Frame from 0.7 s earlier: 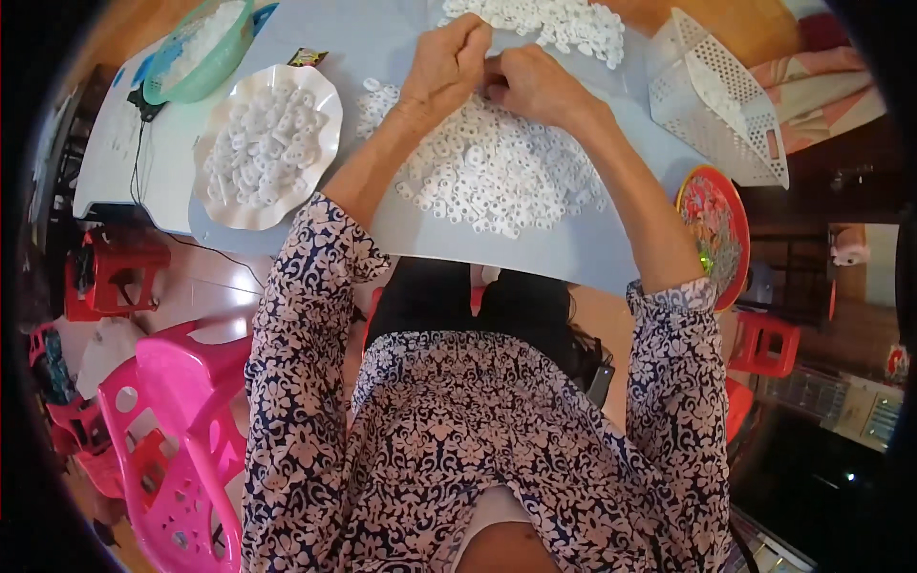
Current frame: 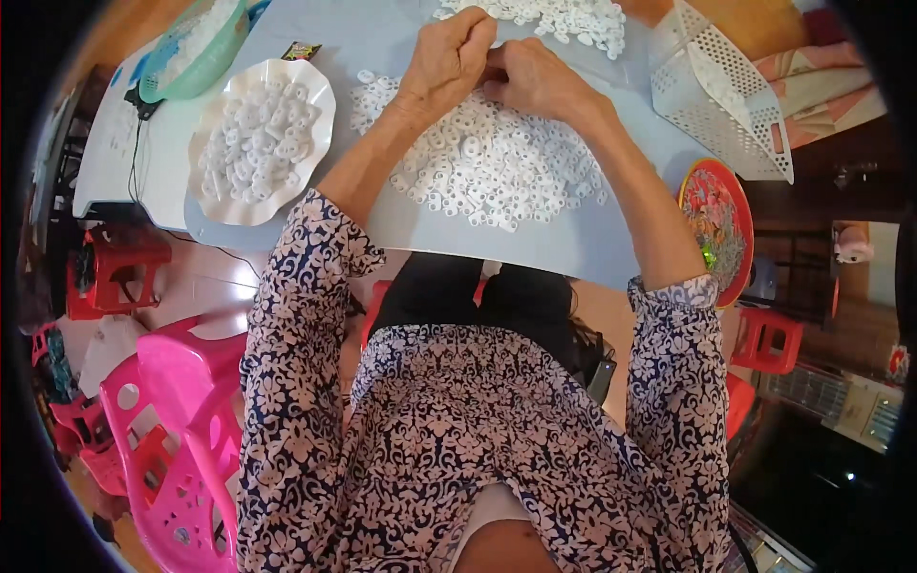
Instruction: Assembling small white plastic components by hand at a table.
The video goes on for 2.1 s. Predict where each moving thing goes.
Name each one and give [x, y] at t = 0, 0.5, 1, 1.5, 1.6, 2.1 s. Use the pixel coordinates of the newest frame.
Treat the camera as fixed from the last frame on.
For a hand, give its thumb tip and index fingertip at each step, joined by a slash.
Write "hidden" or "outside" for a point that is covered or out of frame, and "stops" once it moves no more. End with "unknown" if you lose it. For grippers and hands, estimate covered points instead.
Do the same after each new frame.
small brass-colored metal piece: hidden hidden hidden [524, 75] [502, 71] [540, 82]
left hand: [487, 26]/[485, 38] [485, 25]/[485, 39] [508, 60]/[501, 69] [519, 69]/[516, 77] [511, 73]/[506, 77] [501, 78]/[498, 83]
right hand: [498, 87]/[488, 75] [495, 97]/[492, 87] [525, 62]/[519, 58] [539, 68]/[530, 69] [535, 68]/[526, 71] [545, 82]/[538, 86]

